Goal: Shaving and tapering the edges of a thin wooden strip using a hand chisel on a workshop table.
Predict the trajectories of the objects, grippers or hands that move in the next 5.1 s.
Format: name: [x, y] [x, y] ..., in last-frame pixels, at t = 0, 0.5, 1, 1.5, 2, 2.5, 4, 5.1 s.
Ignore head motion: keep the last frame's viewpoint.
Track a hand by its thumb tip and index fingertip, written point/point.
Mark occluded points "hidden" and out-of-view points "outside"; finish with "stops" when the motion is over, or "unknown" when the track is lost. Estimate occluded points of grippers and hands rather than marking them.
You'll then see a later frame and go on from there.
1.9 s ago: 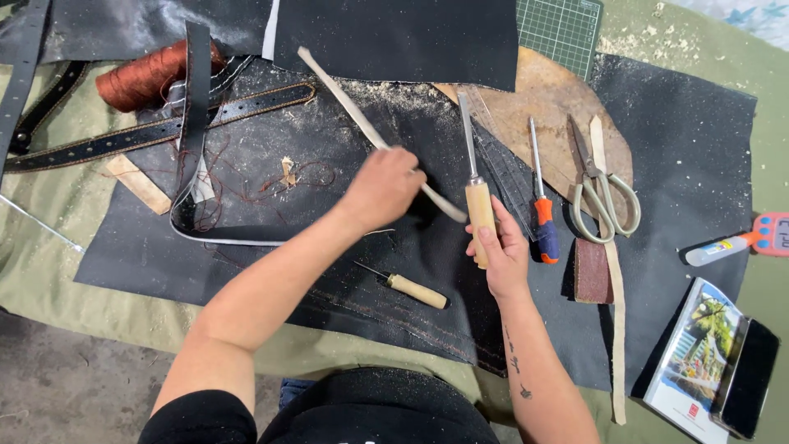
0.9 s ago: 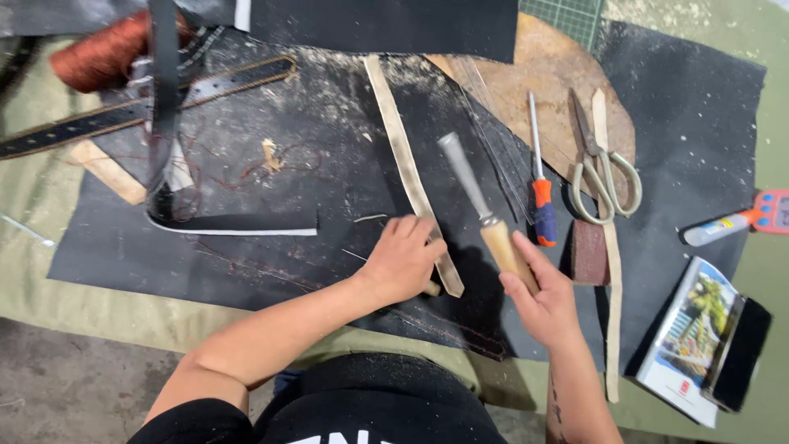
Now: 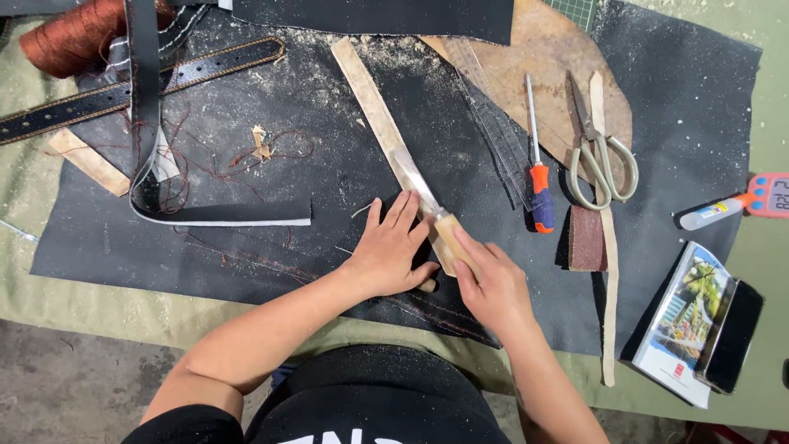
wooden-handled chisel: [441, 216] [448, 222] [450, 226] [444, 218] [436, 207] [440, 213] [438, 201] [421, 159]
left hand: [436, 269]/[432, 220] [437, 269]/[430, 217] [433, 270]/[428, 217] [435, 269]/[429, 216] [435, 271]/[429, 217] [434, 272]/[429, 216] [422, 223]/[408, 179] [428, 238]/[423, 186]
right hand: [457, 262]/[454, 231] [465, 267]/[462, 234] [469, 272]/[465, 243] [464, 265]/[461, 234] [454, 254]/[450, 222] [455, 257]/[455, 226] [460, 249]/[462, 215] [444, 200]/[439, 168]

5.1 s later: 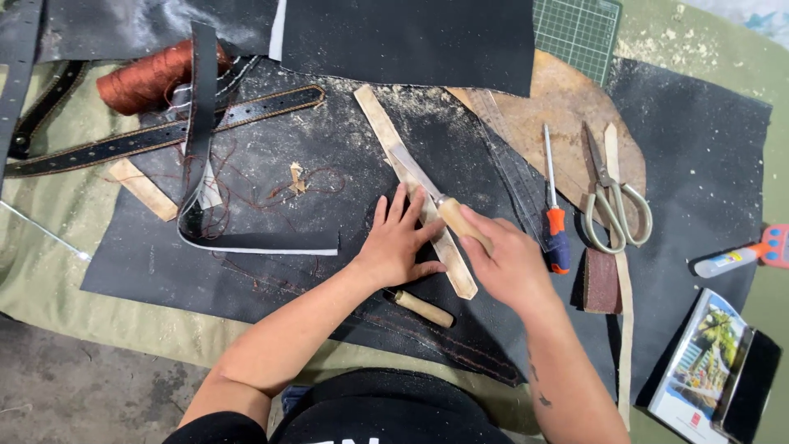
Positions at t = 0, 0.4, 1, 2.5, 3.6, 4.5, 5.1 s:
wide pale wooden strip with a pointed end: [414, 191] [414, 192] [414, 192] [413, 190] [411, 189] [446, 246] [444, 244]
wooden-handled chisel: [443, 201] [439, 191] [440, 196] [488, 214] [497, 239] [487, 270] [466, 252]
left hand: [447, 274]/[442, 224] [445, 273]/[443, 223] [444, 273]/[442, 224] [448, 268]/[439, 225] [454, 243]/[461, 235] [463, 326]/[460, 257] [464, 328]/[459, 259]
right hand: [463, 239]/[460, 210] [462, 226]/[458, 198] [465, 232]/[459, 199] [512, 256]/[517, 227] [519, 284]/[524, 254] [515, 313]/[511, 285] [487, 293]/[487, 269]

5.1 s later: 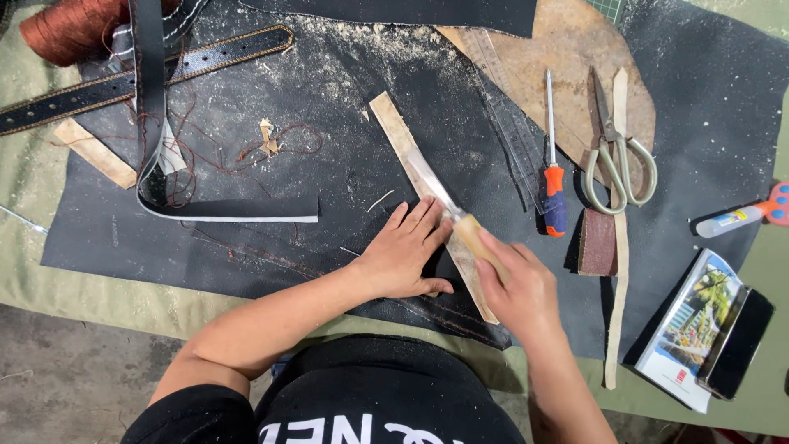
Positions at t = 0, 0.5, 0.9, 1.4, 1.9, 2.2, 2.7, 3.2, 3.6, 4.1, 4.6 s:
wooden-handled chisel: [457, 216] [448, 206] [451, 208] [456, 209] [464, 211] [464, 219] [462, 213] [459, 208] [448, 198] [441, 193] [434, 181]
right hand: [479, 260]/[479, 235] [468, 247]/[469, 221] [469, 251]/[471, 223] [479, 252]/[480, 223] [487, 251]/[489, 222] [487, 262]/[490, 233] [484, 255]/[487, 226] [480, 251]/[481, 222] [469, 241]/[470, 214] [462, 236]/[463, 208] [456, 224]/[460, 195]

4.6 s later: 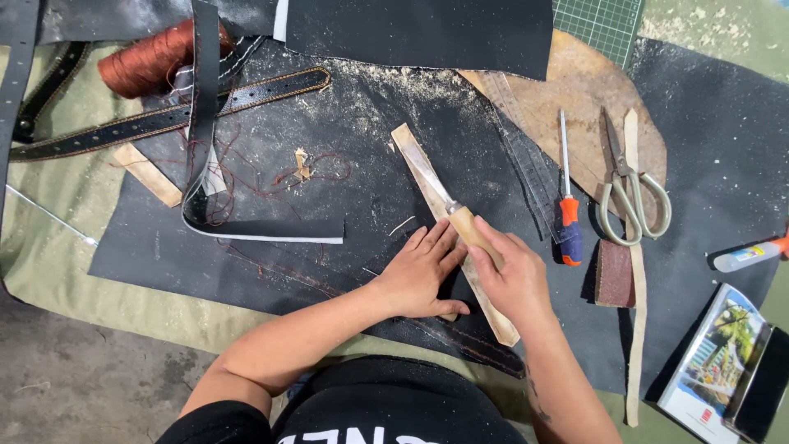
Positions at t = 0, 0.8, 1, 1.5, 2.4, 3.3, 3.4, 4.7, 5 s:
wide pale wooden strip with a pointed end: [454, 234] [452, 232] [452, 234] [448, 233] [455, 236] [417, 91] [408, 93] [398, 89] [400, 90]
wooden-handled chisel: [452, 207] [458, 214] [447, 193] [442, 187] [517, 235] [485, 239] [472, 250] [454, 255] [445, 263]
left hand: [470, 317]/[468, 243] [468, 315]/[466, 242] [466, 316]/[468, 238] [466, 314]/[466, 240] [404, 173]/[410, 143] [407, 188]/[408, 180] [398, 182]/[417, 181] [381, 174]/[404, 167] [370, 169]/[395, 162]
right hand: [473, 248]/[477, 221] [476, 254]/[479, 224] [466, 234]/[469, 204] [462, 225]/[464, 196] [536, 283]/[543, 257] [501, 290]/[512, 257] [490, 299]/[501, 262] [465, 307]/[472, 267] [457, 315]/[467, 276]

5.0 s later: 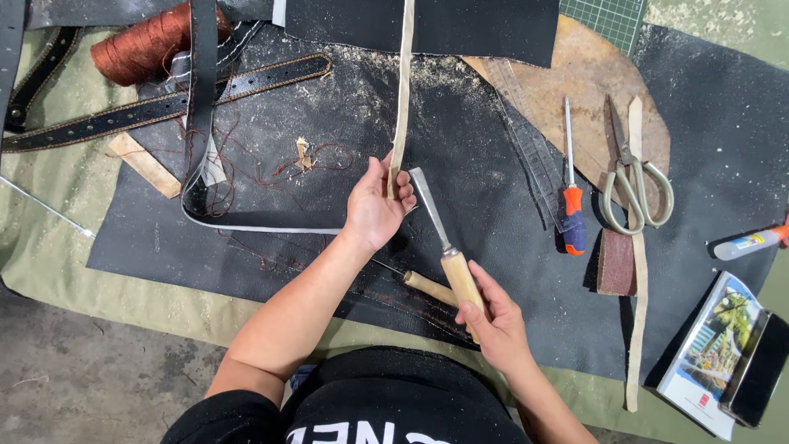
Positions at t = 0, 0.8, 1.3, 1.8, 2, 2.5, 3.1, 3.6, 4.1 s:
wide pale wooden strip with a pointed end: [404, 76] [402, 81] [393, 81] [374, 88] [372, 86] [391, 83] [391, 84] [385, 82] [377, 79]
wooden-handled chisel: [450, 253] [441, 259] [440, 256] [439, 248] [439, 261] [444, 260] [442, 246] [436, 257] [426, 236]
left hand: [373, 158]/[399, 151] [397, 168]/[399, 166] [397, 170]/[396, 174] [398, 170]/[399, 182] [395, 170]/[395, 178] [400, 174]/[398, 186] [396, 173]/[404, 184] [386, 166]/[405, 179] [404, 182]/[412, 170]
right hand: [463, 305]/[472, 265] [458, 308]/[461, 271] [457, 305]/[460, 268] [454, 295]/[459, 260] [456, 310]/[459, 273] [461, 309]/[465, 272] [459, 294]/[461, 259] [459, 308]/[459, 270] [448, 285]/[449, 252]

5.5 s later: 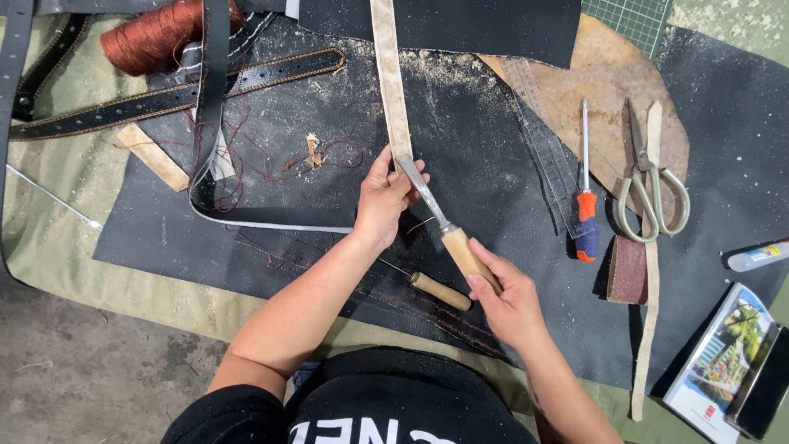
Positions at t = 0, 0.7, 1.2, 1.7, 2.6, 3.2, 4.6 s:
wide pale wooden strip with a pointed end: [390, 76] [394, 76] [411, 119] [550, 237] [459, 231] [466, 232] [391, 184]
wooden-handled chisel: [449, 229] [479, 224] [495, 231] stops
left hand: [412, 173]/[393, 144] [370, 155]/[390, 155] [390, 210]/[395, 202] [456, 309]/[462, 308] [371, 142]/[376, 133] [390, 168]/[383, 162] [359, 150]/[372, 142]
right hand: [471, 276]/[472, 243] [493, 272]/[505, 240] [493, 275]/[508, 251] [487, 246]/[486, 208] [453, 314]/[439, 300] [467, 316]/[455, 296] [482, 295]/[472, 298]

